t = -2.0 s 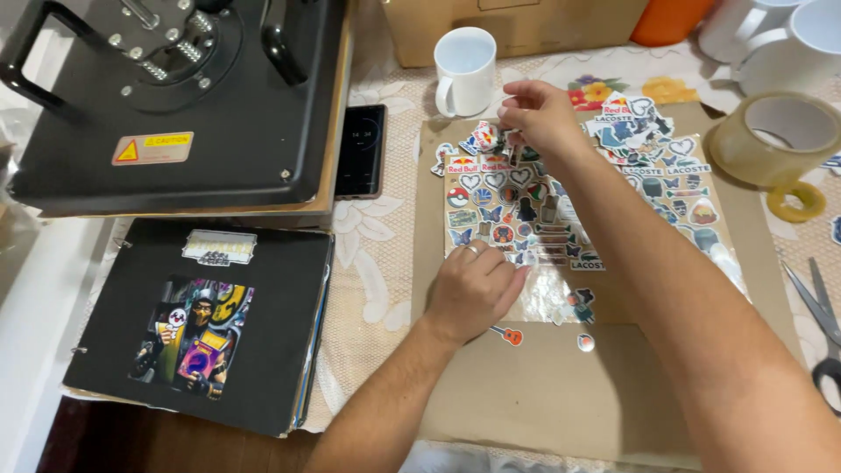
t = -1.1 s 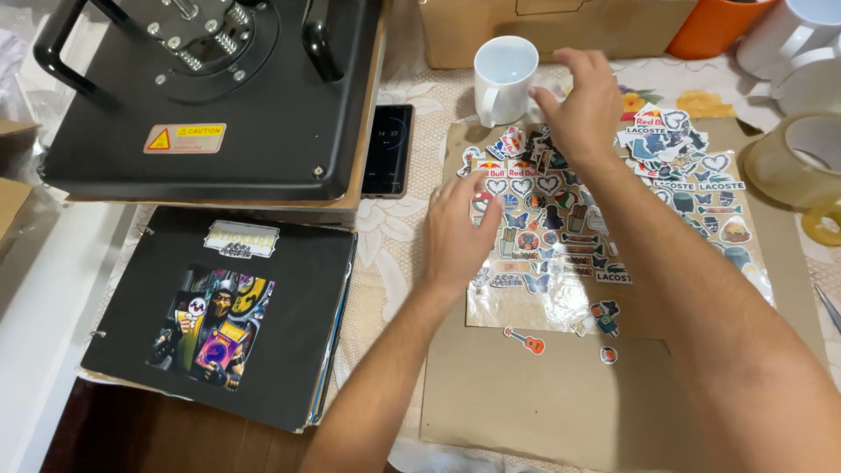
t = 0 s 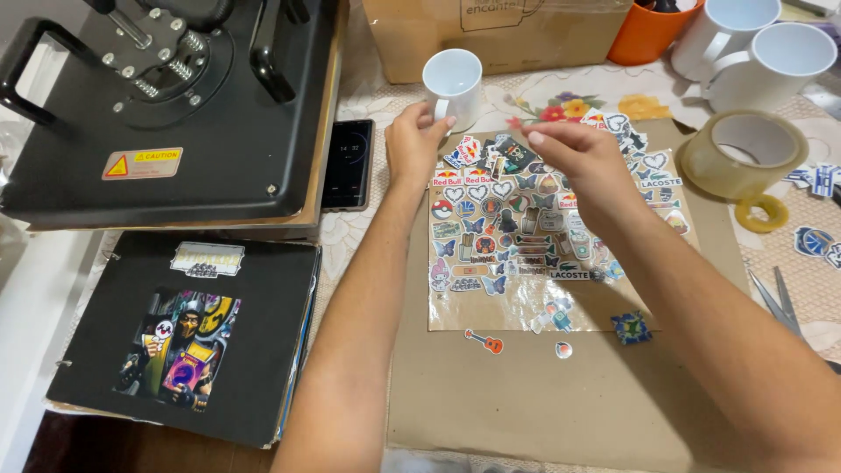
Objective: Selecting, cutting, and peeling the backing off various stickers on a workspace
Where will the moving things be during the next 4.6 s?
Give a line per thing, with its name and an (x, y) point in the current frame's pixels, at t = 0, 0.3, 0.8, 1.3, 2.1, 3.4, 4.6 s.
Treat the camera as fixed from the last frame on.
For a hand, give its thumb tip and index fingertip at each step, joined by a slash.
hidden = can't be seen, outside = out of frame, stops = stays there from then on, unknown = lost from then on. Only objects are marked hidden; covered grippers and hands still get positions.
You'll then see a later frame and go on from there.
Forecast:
strip of clear tape: (518, 129) (566, 255) (558, 306) (557, 310) (565, 327) (566, 308) (564, 299)
left hand: (452, 121)/(434, 106) (521, 264)/(514, 255) (542, 308)/(546, 320) (535, 306)/(543, 318) (547, 321)/(555, 334) (546, 315)/(551, 304) (542, 295)/(549, 293)
right hand: (527, 138)/(520, 123) (660, 261)/(582, 254) (662, 318)/(570, 305) (596, 311)/(575, 305) (584, 322)/(578, 323) (615, 312)/(583, 309) (584, 294)/(580, 290)

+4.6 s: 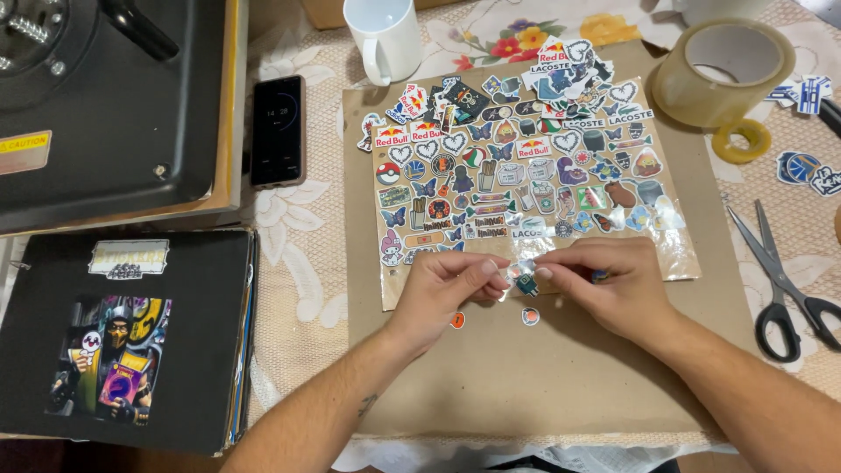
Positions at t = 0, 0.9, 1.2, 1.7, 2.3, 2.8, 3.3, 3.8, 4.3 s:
black-handled scissors: (779, 279) (780, 291) (781, 294) (822, 297) (607, 396) (613, 381) (598, 358) (602, 362) (779, 300)
strip of clear tape: (522, 269) (499, 262) (505, 268) (516, 309) (574, 337) (564, 318) (532, 290) (546, 307) (425, 260)
left hand: (497, 266)/(507, 263) (481, 257)/(487, 248) (480, 257)/(493, 252) (500, 310)/(495, 297) (559, 339)/(542, 330) (527, 312)/(539, 309) (552, 340)/(514, 306) (549, 311)/(536, 287) (420, 267)/(390, 236)
right hand: (541, 263)/(536, 259) (667, 215)/(689, 165) (783, 311)/(791, 282) (803, 337)/(809, 292) (558, 447)/(580, 399) (555, 413)/(592, 388) (560, 368)/(582, 350) (582, 355)/(589, 337) (778, 337)/(789, 281)

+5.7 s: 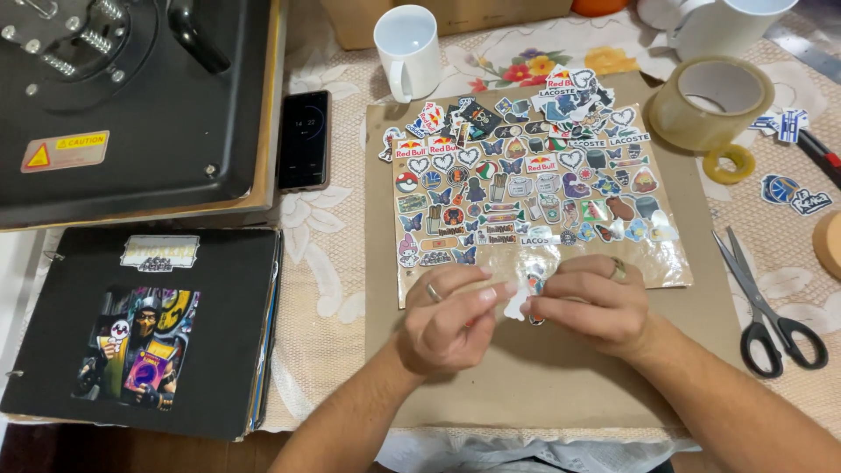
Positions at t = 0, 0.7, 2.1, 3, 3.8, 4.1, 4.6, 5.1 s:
small bone-shaped sticker with white back: (516, 301) (533, 315) (544, 327) (525, 269) (487, 253) (487, 253) (484, 257) (489, 260)
left hand: (495, 299)/(498, 297) (498, 309)/(497, 314) (522, 325)/(472, 292) (517, 291)/(466, 208) (471, 285)/(469, 232) (473, 287)/(478, 235) (472, 283)/(468, 234) (410, 251)/(408, 234)
right hand: (542, 312)/(530, 307) (568, 316)/(542, 314) (561, 324)/(553, 324) (531, 261)/(530, 266) (500, 243)/(502, 251) (495, 246)/(501, 248) (491, 245)/(505, 233) (776, 315)/(781, 288)

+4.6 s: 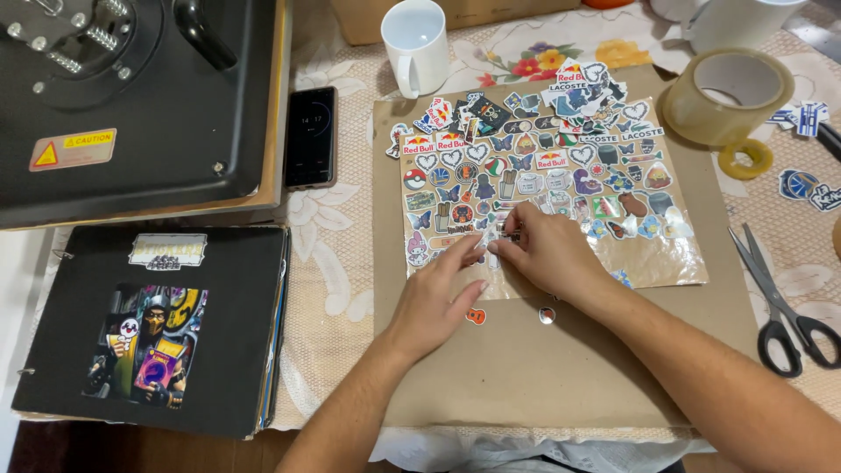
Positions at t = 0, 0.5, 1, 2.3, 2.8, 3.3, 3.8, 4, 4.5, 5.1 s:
black-handled scissors: (777, 302) (775, 300) (777, 310) (623, 362) (648, 347) (753, 312) (788, 286) stops
strip of clear tape: hidden (426, 247) (387, 260) (557, 309) (555, 289) (469, 262) hidden hidden hidden hidden
teal robot sticker: (555, 289) (555, 289) (555, 289) (555, 289) (555, 289) (555, 289) (555, 289) (555, 289) (554, 291) (565, 378)
left hand: (479, 283)/(475, 233) (417, 251)/(414, 234) (378, 262)/(375, 248) (544, 312)/(547, 301) (556, 289)/(548, 268) (470, 266)/(442, 236) (422, 229)/(401, 206) (417, 233)/(399, 211) (430, 243)/(412, 217) (534, 386)/(539, 389)
right hand: (498, 244)/(512, 232) (789, 314)/(794, 287) (777, 346)/(793, 299) (559, 393)/(573, 358) (594, 341)/(595, 320) (698, 334)/(714, 285) (707, 300)/(707, 271) (578, 306)/(574, 291) (563, 301)/(563, 289) (597, 385)/(584, 379)

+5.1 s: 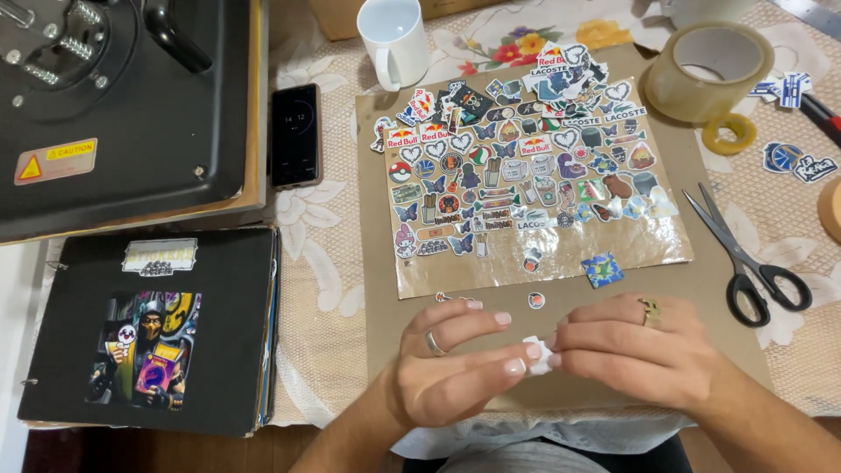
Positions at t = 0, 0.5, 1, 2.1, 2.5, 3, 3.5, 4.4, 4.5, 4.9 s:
black-handled scissors: (740, 258) (740, 258) (740, 258) (740, 258) (742, 258) (715, 396) (625, 381) (622, 362) (618, 359) (593, 340)
strip of clear tape: hidden hidden hidden hidden (420, 234) (489, 290) (561, 313) (556, 306) (545, 305) hidden
teal robot sticker: (537, 355) (540, 351) (498, 243) stops
left hand: (509, 364)/(512, 366) (517, 354)/(517, 359) (473, 275)/(453, 215) (466, 261)/(456, 223) (416, 237)/(413, 225) (480, 295)/(489, 281) (552, 316)/(555, 308) (541, 305)/(555, 301) (529, 303)/(548, 299) (539, 312)/(530, 300)
right hand: (569, 360)/(558, 356) (562, 356)/(556, 353) (509, 237)/(510, 240) (521, 218)/(529, 200) (747, 290)/(745, 252) (650, 383)/(662, 329) (567, 412)/(581, 374) (563, 395)/(578, 368) (560, 392)/(575, 367) (570, 349)/(576, 331)

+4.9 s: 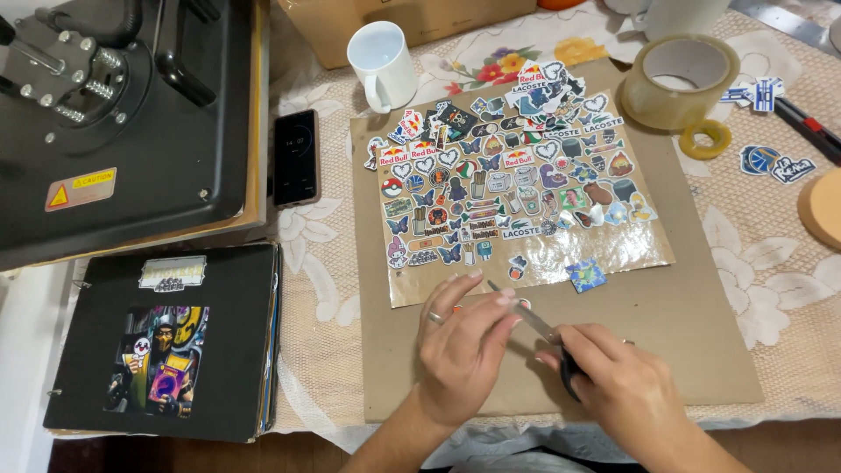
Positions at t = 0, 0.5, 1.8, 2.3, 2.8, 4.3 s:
black-handled scissors: (553, 338) (596, 313) (706, 247) stops
small dark blue sticker with white back: (519, 261) (519, 261) (522, 266) (536, 264) (538, 296) (522, 303)
left hand: (513, 315)/(502, 303) (486, 306)/(472, 289) (548, 353)/(510, 278) (520, 328)/(451, 296) (533, 342)/(475, 328) (518, 319)/(479, 359)
right hand: (555, 353)/(559, 336) (604, 344)/(608, 304) (528, 274)/(521, 269) (567, 267)/(547, 273) (569, 300)/(550, 297) (557, 331)/(534, 320)

